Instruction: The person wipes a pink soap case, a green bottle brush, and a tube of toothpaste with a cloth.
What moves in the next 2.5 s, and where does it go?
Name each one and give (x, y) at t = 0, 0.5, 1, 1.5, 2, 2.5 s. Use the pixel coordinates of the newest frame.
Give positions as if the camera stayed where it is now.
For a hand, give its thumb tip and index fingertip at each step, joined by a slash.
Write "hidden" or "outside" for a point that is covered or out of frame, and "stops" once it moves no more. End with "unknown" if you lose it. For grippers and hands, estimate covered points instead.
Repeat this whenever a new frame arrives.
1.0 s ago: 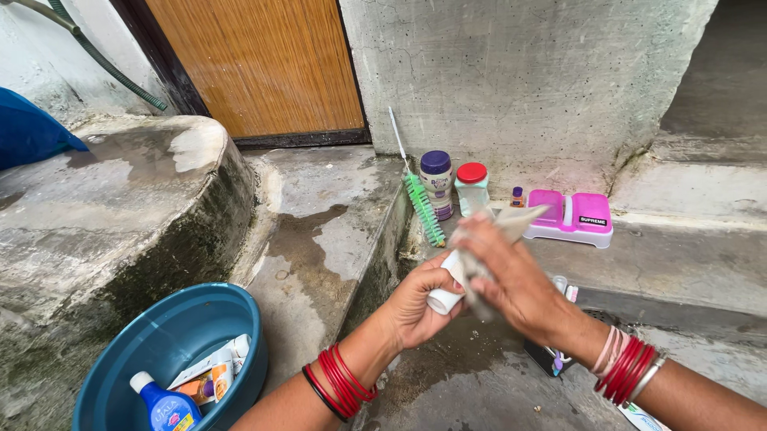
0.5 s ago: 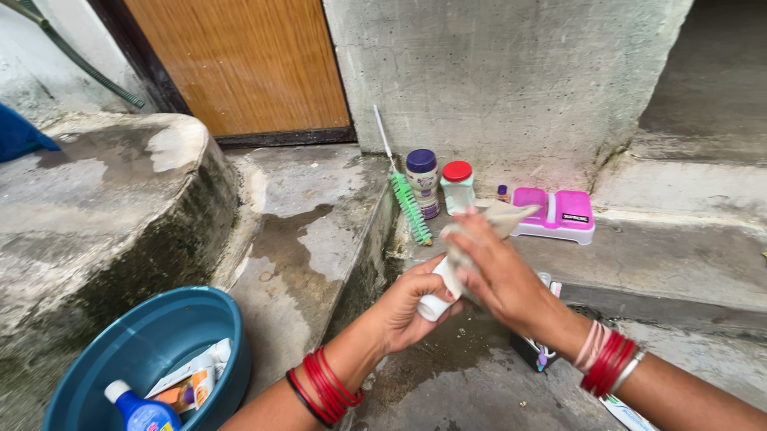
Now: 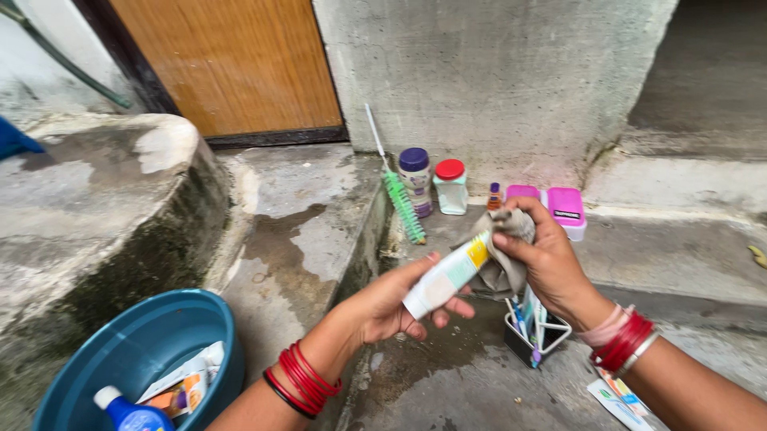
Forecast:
white toothpaste tube: (448, 275) (488, 247) (463, 266) (426, 252) (402, 295) (408, 303)
grey-beige cloth: (500, 251) (457, 251) (475, 232) (482, 290) (424, 267) (424, 281)
left hand: (434, 254)/(464, 277) (455, 285)/(440, 254) (459, 299)/(446, 263) (417, 266)/(396, 241) (378, 244)/(417, 265) (374, 249)/(432, 260)
right hand: (498, 236)/(503, 209) (447, 307)/(430, 258) (454, 292)/(442, 253) (458, 270)/(460, 251) (425, 273)/(433, 239) (412, 310)/(412, 286)

